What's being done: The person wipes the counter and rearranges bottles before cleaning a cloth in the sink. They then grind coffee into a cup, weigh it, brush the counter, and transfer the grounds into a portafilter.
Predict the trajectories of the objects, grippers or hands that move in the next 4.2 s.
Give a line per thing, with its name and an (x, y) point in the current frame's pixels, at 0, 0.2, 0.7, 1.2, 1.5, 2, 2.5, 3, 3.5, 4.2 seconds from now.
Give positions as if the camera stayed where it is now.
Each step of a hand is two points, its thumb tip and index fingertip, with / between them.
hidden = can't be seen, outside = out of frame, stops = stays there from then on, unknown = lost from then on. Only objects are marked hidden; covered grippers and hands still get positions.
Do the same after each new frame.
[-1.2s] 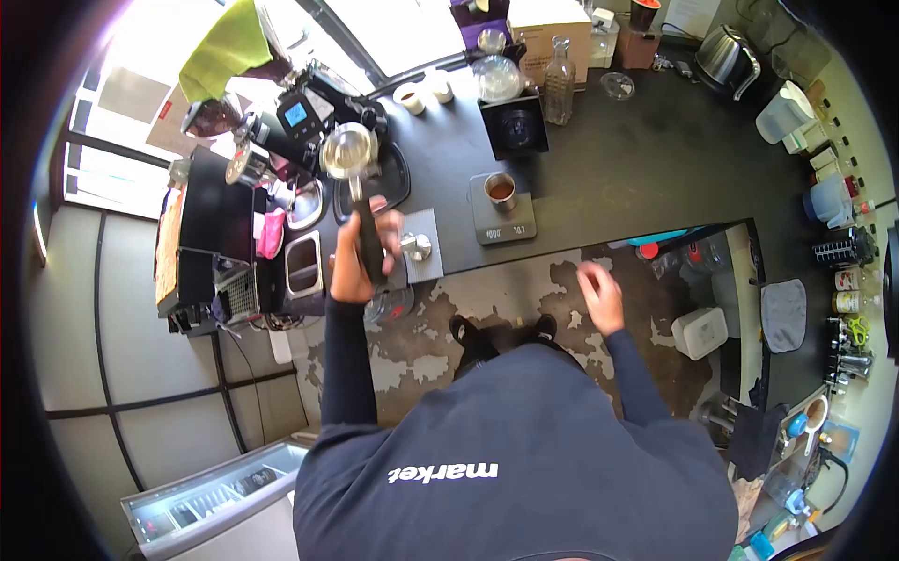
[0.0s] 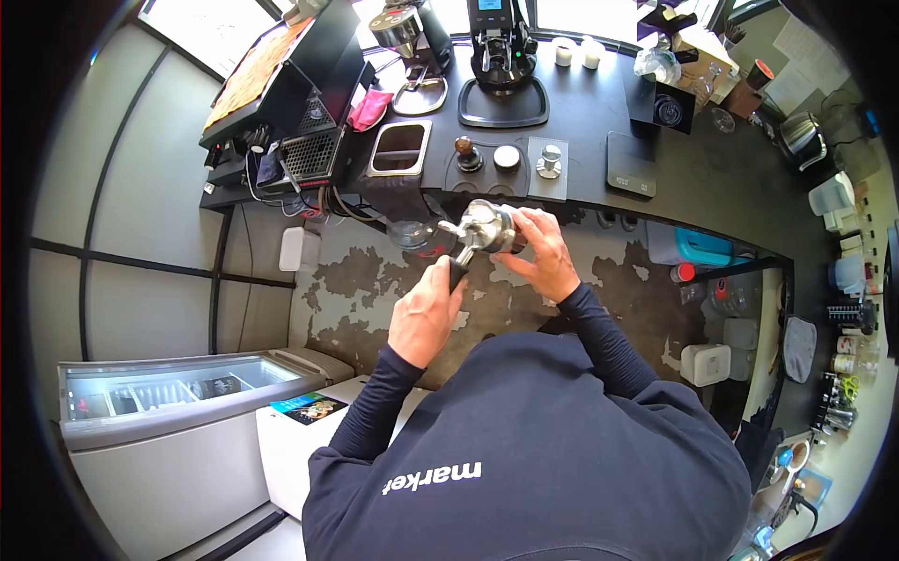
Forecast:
steel portafilter with black handle: (466, 252) (430, 292) (412, 337) (464, 308) (491, 238) (497, 229) (496, 234) (498, 245) (495, 241) (492, 220)
stainless steel dosing cup: (508, 233) (431, 262) (398, 304) (469, 277) (485, 200) (494, 183) (492, 182) (495, 183) (495, 180) (493, 175)
left hand: (460, 287)/(448, 257) (434, 316)/(438, 320) (412, 359)/(425, 364) (468, 325)/(467, 337) (502, 252)/(497, 261) (513, 242)/(514, 244) (515, 246)/(519, 252) (519, 257)/(524, 258) (519, 253)/(525, 248) (513, 228)/(514, 245)
right hand: (502, 254)/(511, 207) (441, 288)/(440, 225) (450, 261)/(391, 261) (484, 281)/(474, 231) (495, 231)/(492, 200) (502, 221)/(496, 187) (494, 216)/(493, 183) stops

